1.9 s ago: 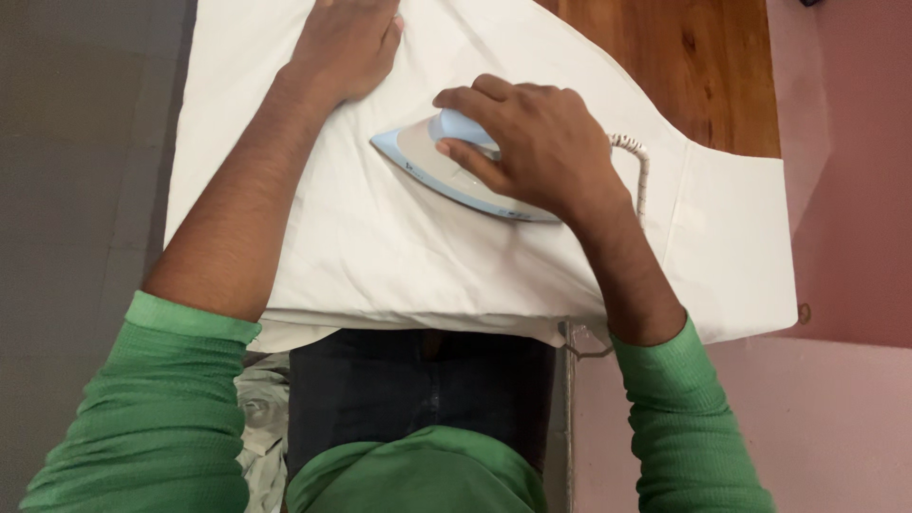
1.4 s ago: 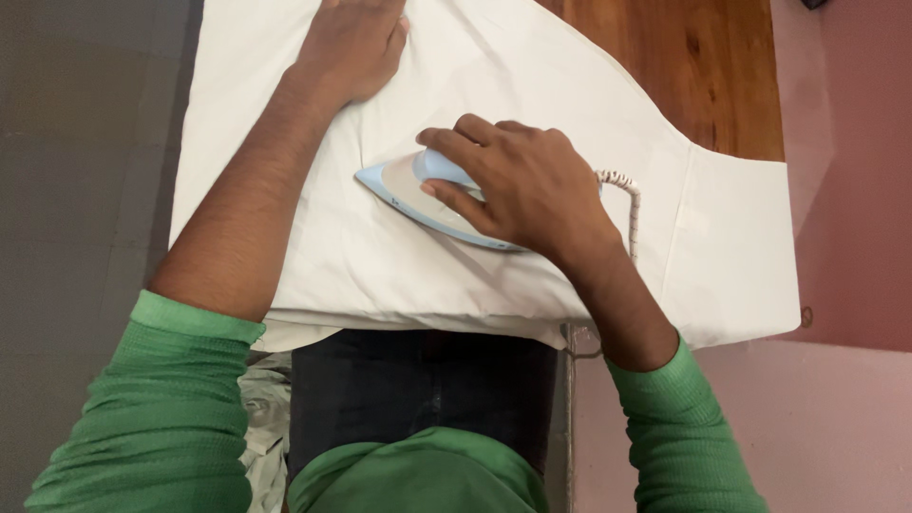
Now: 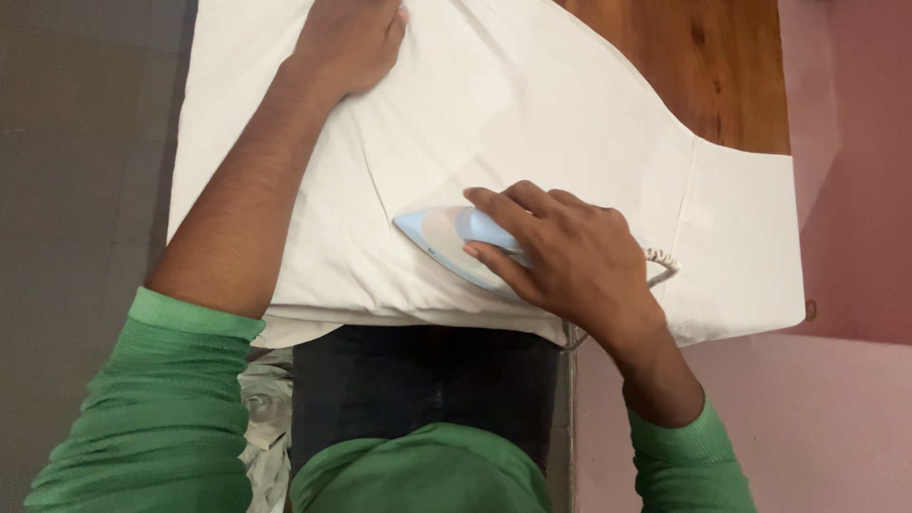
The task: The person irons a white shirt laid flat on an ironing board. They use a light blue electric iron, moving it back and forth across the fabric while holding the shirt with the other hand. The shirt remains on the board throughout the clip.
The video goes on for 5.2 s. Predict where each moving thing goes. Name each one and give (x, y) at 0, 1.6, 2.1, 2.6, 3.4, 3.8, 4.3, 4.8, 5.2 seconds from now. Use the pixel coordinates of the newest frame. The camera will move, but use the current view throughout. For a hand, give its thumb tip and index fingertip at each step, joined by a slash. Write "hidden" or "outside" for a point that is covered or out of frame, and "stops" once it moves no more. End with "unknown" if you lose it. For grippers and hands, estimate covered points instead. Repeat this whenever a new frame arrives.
light blue and white electric iron: (506, 249) (644, 135) (649, 118) (583, 236) (550, 176) (545, 142) (545, 112) (545, 89) (543, 80)
left hand: (404, 13)/(395, 11) (419, 23)/(410, 17) (498, 119)/(511, 70) (484, 99)/(497, 61) (460, 72)/(460, 25) (461, 70)/(461, 24) (462, 71)/(458, 22) stops
right hand: (469, 245)/(479, 194) (629, 73)/(656, 53) (630, 56)/(655, 21) (557, 196)/(572, 142) (523, 127)/(548, 87) (518, 79)/(549, 47) (519, 41)/(551, 8) (525, 20)/(559, 2) (524, 10)/(556, 4)

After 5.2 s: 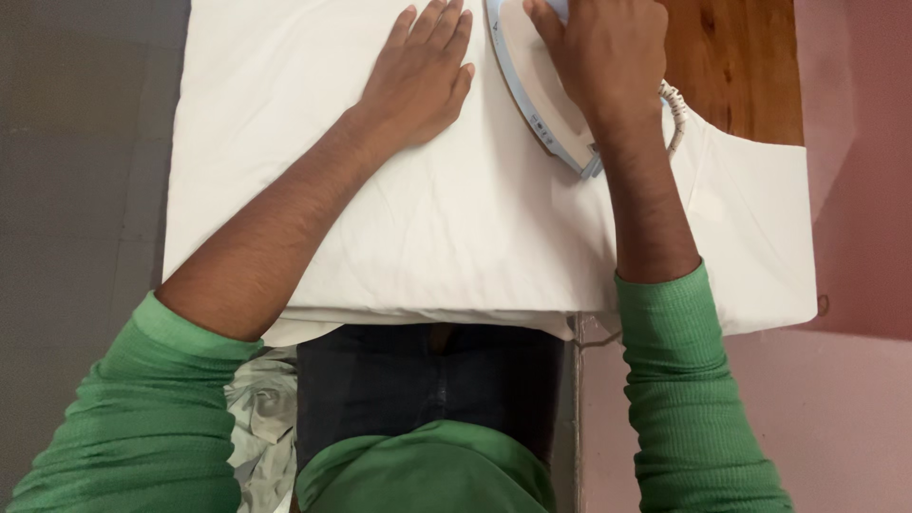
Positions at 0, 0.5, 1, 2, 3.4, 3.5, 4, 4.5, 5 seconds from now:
light blue and white electric iron: (553, 77) (561, 105) (579, 145) (592, 222) (508, 226) (500, 228) (460, 240) (451, 244) (519, 231)
right hand: (534, 5)/outside (536, 35)/(572, 4) (553, 88)/(577, 53) (561, 222)/(601, 184) (472, 239)/(504, 191) (464, 240)/(496, 194) (416, 261)/(461, 213) (416, 259)/(459, 213) (536, 221)/(535, 170)

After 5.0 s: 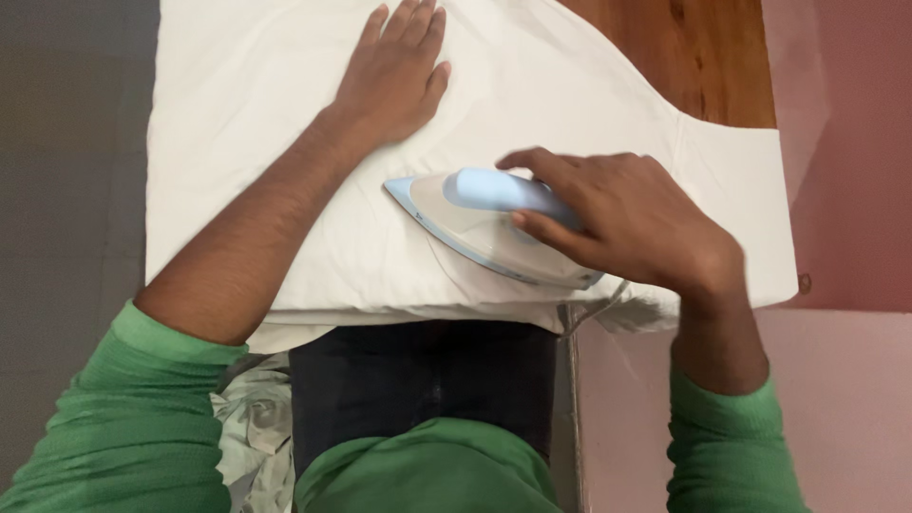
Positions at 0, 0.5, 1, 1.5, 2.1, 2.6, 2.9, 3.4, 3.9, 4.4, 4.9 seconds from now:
light blue and white electric iron: (499, 225) (500, 203) (455, 154) (455, 154) (456, 142) (407, 171) (399, 196) (431, 156) (462, 99) (414, 169) (404, 210)
left hand: (445, 68)/(437, 12) (440, 46)/outside outside/(371, 24) (451, 98)/(394, 159) (458, 100)/(466, 122) (430, 132)/(405, 154) (413, 171)/(397, 198) (456, 98)/(429, 154) (501, 28)/(467, 91) (434, 114)/(402, 174) (425, 173)/(380, 224)
right hand: (515, 214)/(512, 164) (500, 197)/(490, 104) (485, 34)/outside (500, 63)/(504, 60) (499, 61)/(503, 57) (499, 62)/(504, 59) (501, 59)/(504, 57) (516, 36)/(517, 33) (535, 44)/(523, 31) stops

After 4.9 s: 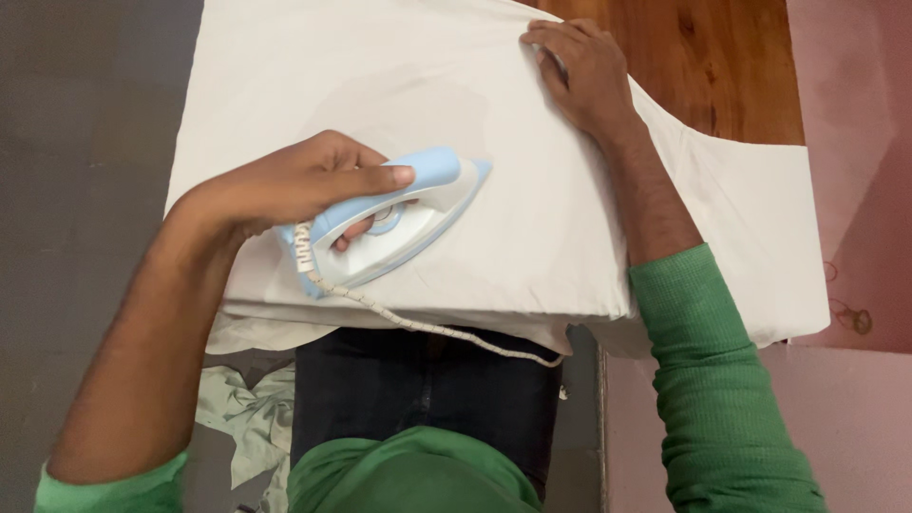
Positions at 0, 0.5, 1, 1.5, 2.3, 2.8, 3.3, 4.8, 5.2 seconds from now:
light blue and white electric iron: (385, 218) (468, 194) (452, 226) (432, 251) (452, 165) (441, 114) (420, 159) (369, 105) (370, 114)
left hand: (408, 183)/(369, 231) (512, 161)/(457, 202) (489, 209)/(438, 238) (466, 236)/(434, 263) (481, 104)/(473, 156) (465, 34)/(459, 89) (434, 92)/(431, 145) (358, 20)/(380, 73) (357, 35)/(373, 92)

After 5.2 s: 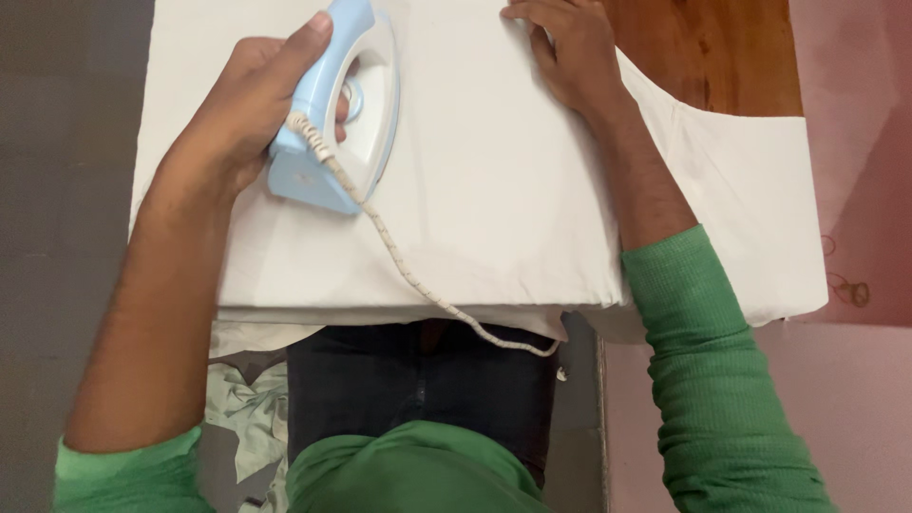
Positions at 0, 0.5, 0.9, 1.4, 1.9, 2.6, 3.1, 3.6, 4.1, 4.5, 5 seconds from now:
light blue and white electric iron: (342, 107) (324, 194) (345, 227) (414, 183) (402, 112) (384, 172) (354, 252) (401, 227) (434, 168) (419, 196) (394, 228)
left hand: (323, 23)/(347, 84) (308, 146)/(318, 204) (341, 185)/(344, 231) (423, 130)/(412, 191) (411, 34)/(417, 98) (392, 118)/(375, 189) (355, 218)/(356, 260) (411, 190)/(401, 236) (462, 113)/(440, 174) (437, 148)/(422, 207) (390, 192)/(423, 226)

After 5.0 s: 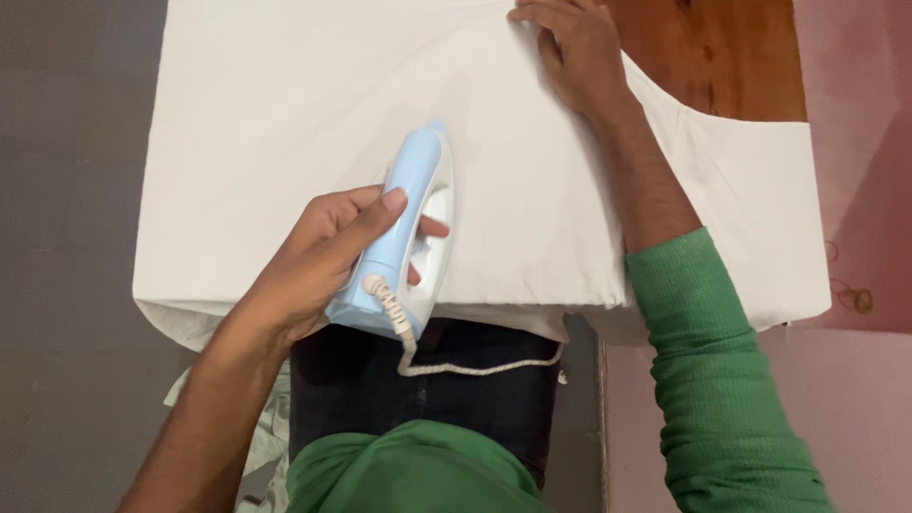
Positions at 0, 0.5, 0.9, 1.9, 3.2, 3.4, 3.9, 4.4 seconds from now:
light blue and white electric iron: (403, 232) (373, 126) (349, 60) (349, 217) (474, 187) (456, 197) (415, 227) (403, 158)
left hand: (401, 197)/(431, 230) (355, 57)/(384, 74) outside (346, 183)/(342, 229) (524, 144)/(482, 196) (504, 154)/(464, 205) (427, 181)/(415, 238) (399, 86)/(414, 150)

